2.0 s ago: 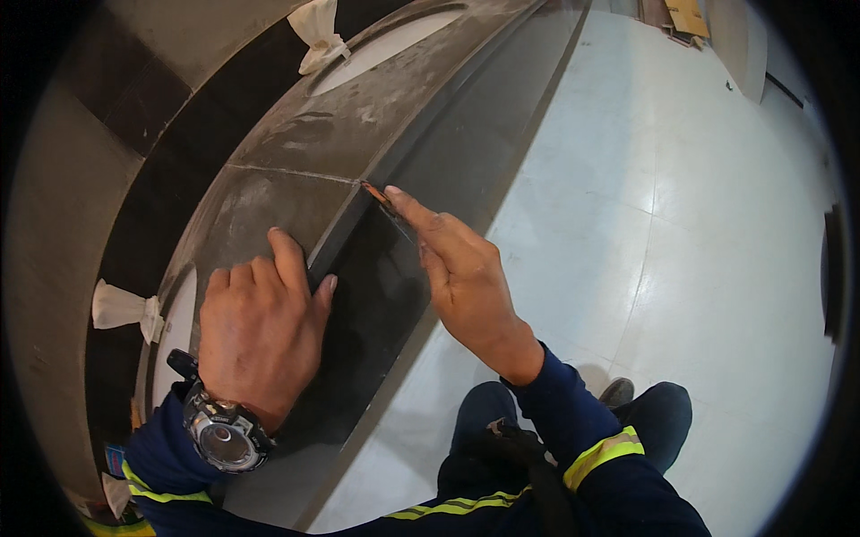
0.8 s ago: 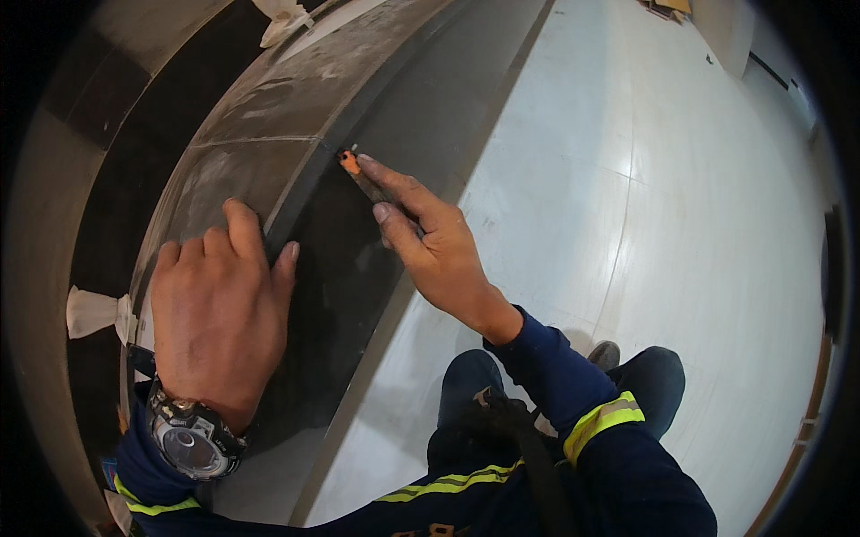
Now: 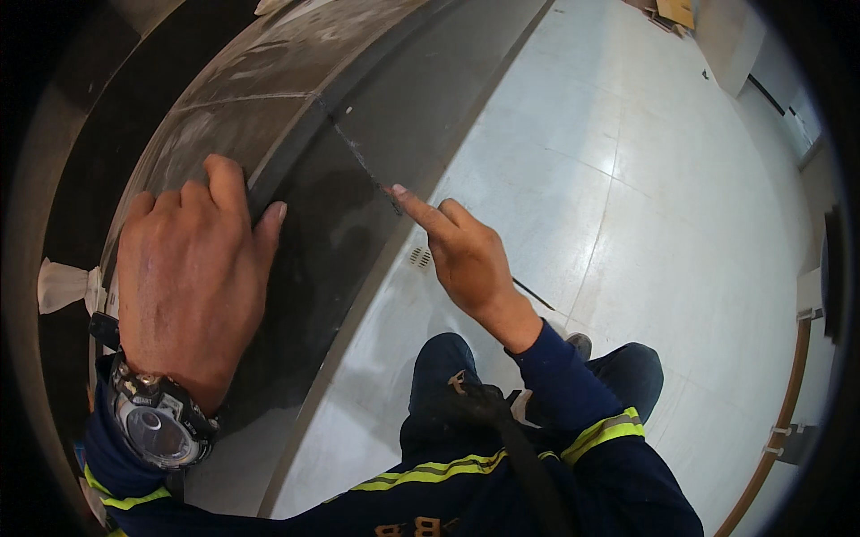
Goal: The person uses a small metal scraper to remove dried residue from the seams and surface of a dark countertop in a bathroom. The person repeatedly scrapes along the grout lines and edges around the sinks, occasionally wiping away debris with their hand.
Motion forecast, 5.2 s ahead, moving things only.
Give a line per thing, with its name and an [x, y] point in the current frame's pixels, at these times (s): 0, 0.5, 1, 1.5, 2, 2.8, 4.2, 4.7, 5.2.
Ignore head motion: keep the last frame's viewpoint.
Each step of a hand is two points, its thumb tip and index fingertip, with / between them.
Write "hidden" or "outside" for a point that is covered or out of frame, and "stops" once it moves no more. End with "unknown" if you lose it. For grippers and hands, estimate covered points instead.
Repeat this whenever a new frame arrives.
thin metal scraper blade with orange ends: [464, 250] [459, 269] [427, 250] [433, 258] [438, 257] [433, 254] [413, 257] [417, 264] [413, 268]
left hand: [256, 212]/[215, 171] [235, 210]/[197, 168] [246, 205]/[207, 163] [242, 210]/[203, 162] [233, 201]/[196, 160] [240, 207]/[199, 161] [239, 198]/[199, 153] [236, 199]/[198, 153] [234, 203]/[197, 158]
right hand: [437, 228]/[400, 187] [434, 268]/[420, 240] [420, 255]/[411, 226] [414, 254]/[406, 221] [410, 250]/[401, 220] [406, 246]/[393, 210] [401, 259]/[397, 227] [402, 261]/[396, 227] [408, 269]/[402, 239]

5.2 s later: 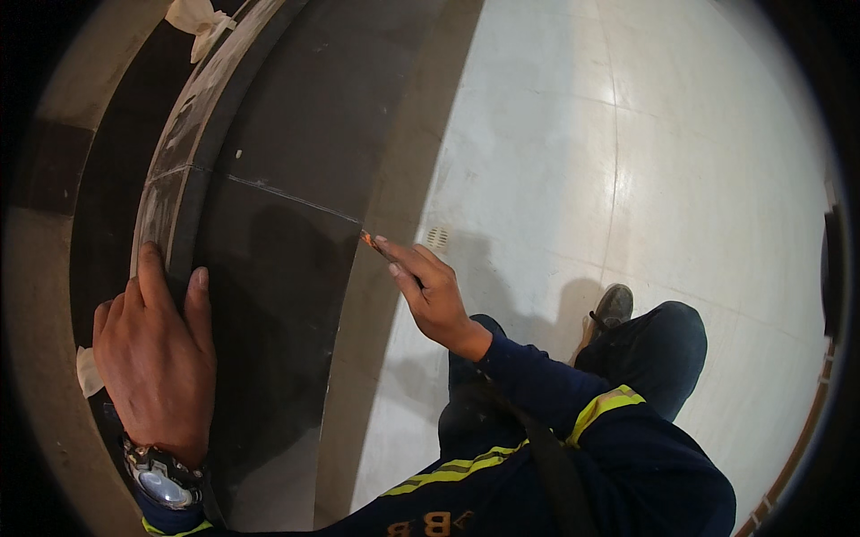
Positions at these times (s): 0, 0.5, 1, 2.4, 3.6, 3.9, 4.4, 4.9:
thin metal scraper blade with orange ends: [403, 267] [382, 254] [348, 236] [363, 199] [424, 246] stops
right hand: [399, 269]/[383, 240] [368, 256]/[346, 221] [324, 230]/[293, 189] [294, 188]/[263, 157] [370, 240]/[332, 209] [377, 244]/[334, 208] stops

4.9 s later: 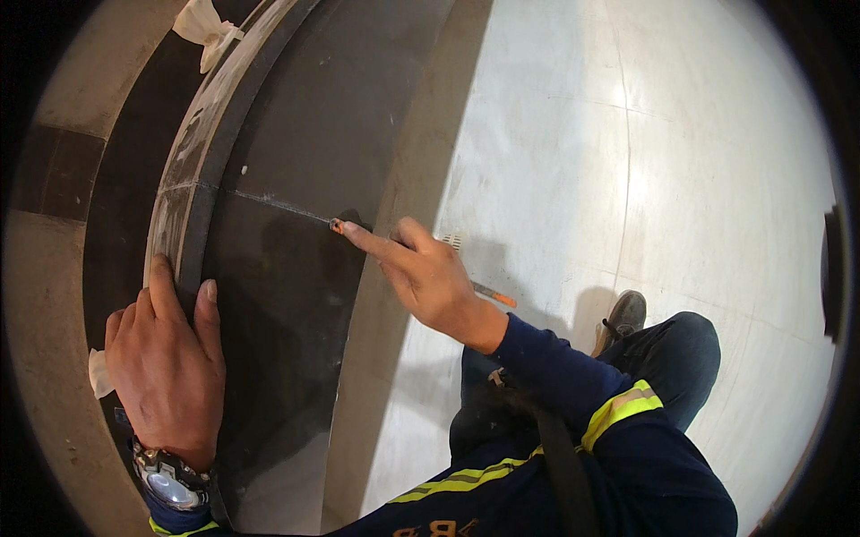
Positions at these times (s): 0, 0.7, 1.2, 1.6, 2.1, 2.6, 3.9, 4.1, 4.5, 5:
thin metal scraper blade with orange ends: [423, 263] [327, 202] [323, 192] [492, 109] [536, 159] [228, 22] outside outside [508, 185] [564, 227]
left hand: [193, 287]/[151, 261] [218, 286]/[168, 214] [249, 293]/[183, 176] [147, 220]/[158, 205] [160, 216]/[156, 197] [218, 350]/[143, 300] [249, 306]/[179, 269] [234, 318]/[167, 285] [223, 257]/[186, 190] [192, 197]/[195, 176]
right hand: [376, 257]/[340, 222] [334, 208]/[288, 170] [332, 200]/[284, 167] [497, 116]/[458, 79] [539, 163]/[515, 139] [137, 147]/[123, 152] [211, 146]/[200, 157] [239, 156]/[236, 167] [414, 174]/[342, 152] [496, 207]/[460, 181]

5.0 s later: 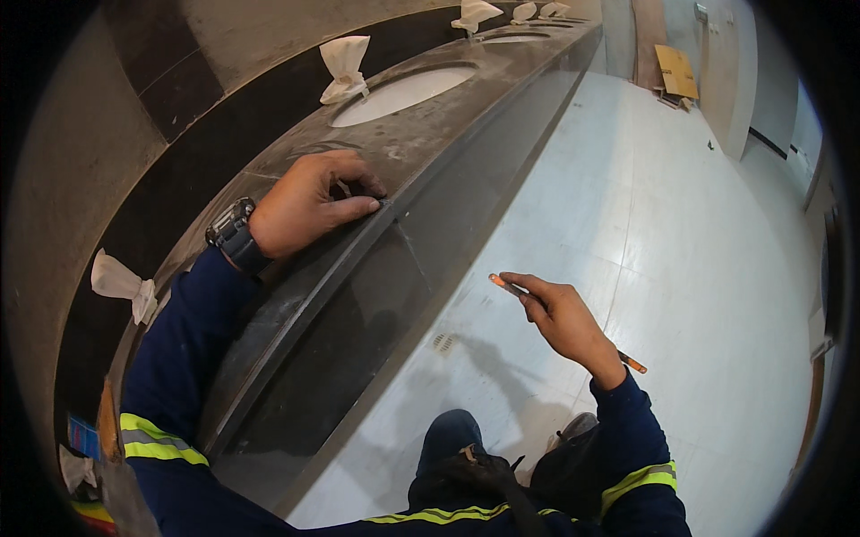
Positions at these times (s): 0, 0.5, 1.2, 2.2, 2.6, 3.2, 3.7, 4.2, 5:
thin metal scraper blade with orange ends: [562, 320] [503, 271] [506, 300] [590, 342] [672, 303] [233, 197] [238, 133] [248, 131] [275, 217]
left hand: [373, 205]/[378, 194] [385, 172]/[376, 177] [369, 244]/[363, 184] [412, 260]/[399, 203] [434, 261]/[410, 205] [199, 179]/[233, 192] [223, 138]/[249, 136] [144, 182]/[143, 176] [208, 185]/[227, 203]
right hand: [526, 298]/[509, 279] [497, 276]/[478, 235] [493, 302]/[468, 264] [593, 343]/[583, 327] [612, 237]/[589, 233] [250, 170]/[250, 175] [214, 122]/[215, 120] [221, 129]/[219, 127] [262, 183]/[260, 185]

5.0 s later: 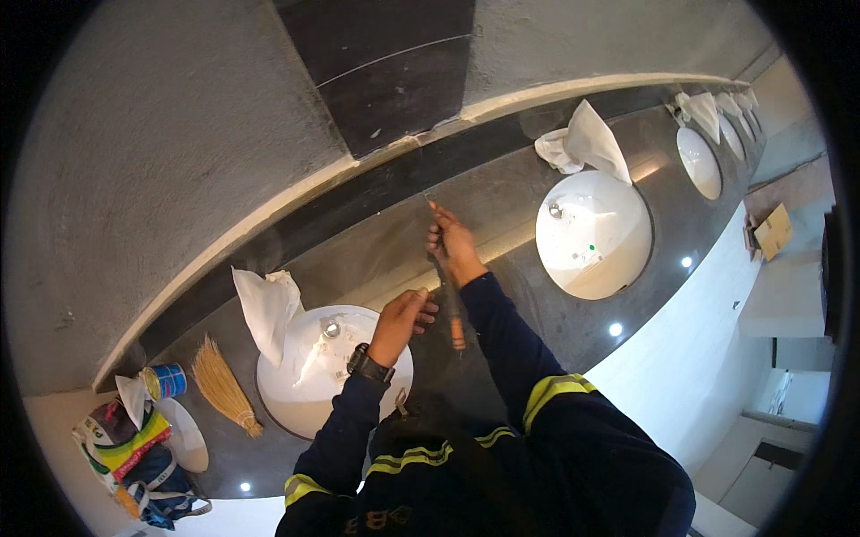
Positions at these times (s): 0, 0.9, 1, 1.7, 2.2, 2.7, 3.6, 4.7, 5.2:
thin metal scraper blade with orange ends: [446, 275] [412, 238] [412, 238] [415, 240] [411, 233] [409, 227] [423, 258] [400, 235] [393, 240]
left hand: [425, 291]/[429, 295] [429, 232]/[430, 251] [429, 229]/[431, 249] [433, 225]/[433, 245] [429, 222]/[430, 237] [430, 217]/[430, 232] [434, 262]/[439, 277] [411, 236]/[415, 248] [404, 241]/[410, 254]
right hand: [439, 213]/[433, 203] [413, 199]/[409, 197] [414, 198]/[411, 196] [416, 195]/[412, 197] [410, 196]/[410, 191] [408, 181]/[411, 180] [429, 193]/[424, 183] [412, 189]/[412, 186] [411, 180]/[412, 172]

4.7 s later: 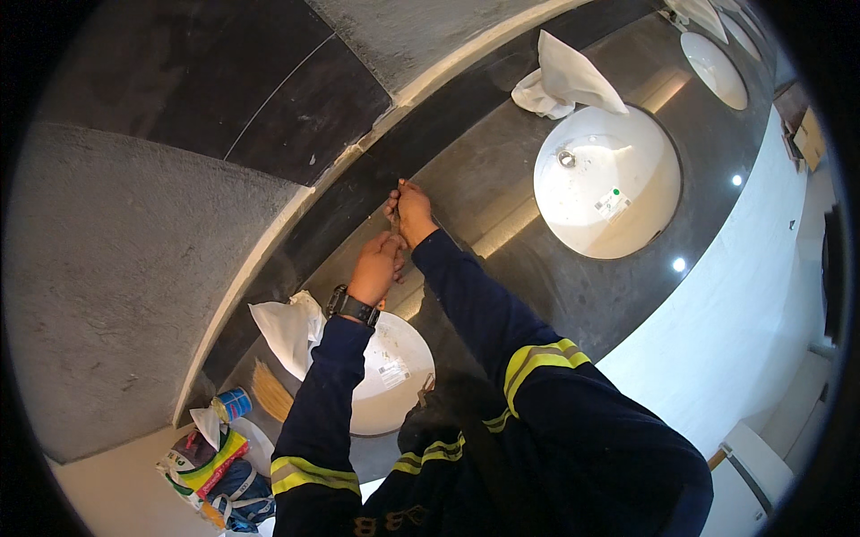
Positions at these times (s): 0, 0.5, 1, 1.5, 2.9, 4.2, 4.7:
thin metal scraper blade with orange ends: [394, 235] [380, 245] [395, 240] [392, 235] [414, 223] [391, 241] [379, 239]
left hand: [396, 237]/[403, 247] [379, 250]/[391, 259] [394, 241]/[407, 250] [394, 234]/[405, 243] [422, 277]/[413, 261] [392, 238]/[401, 245] [386, 231]/[388, 238]
right hand: [401, 183]/[400, 180] [390, 178]/[389, 170] [406, 192]/[404, 184] [405, 182]/[401, 181] [391, 180]/[384, 154] [403, 189]/[395, 191] [395, 180]/[388, 184]

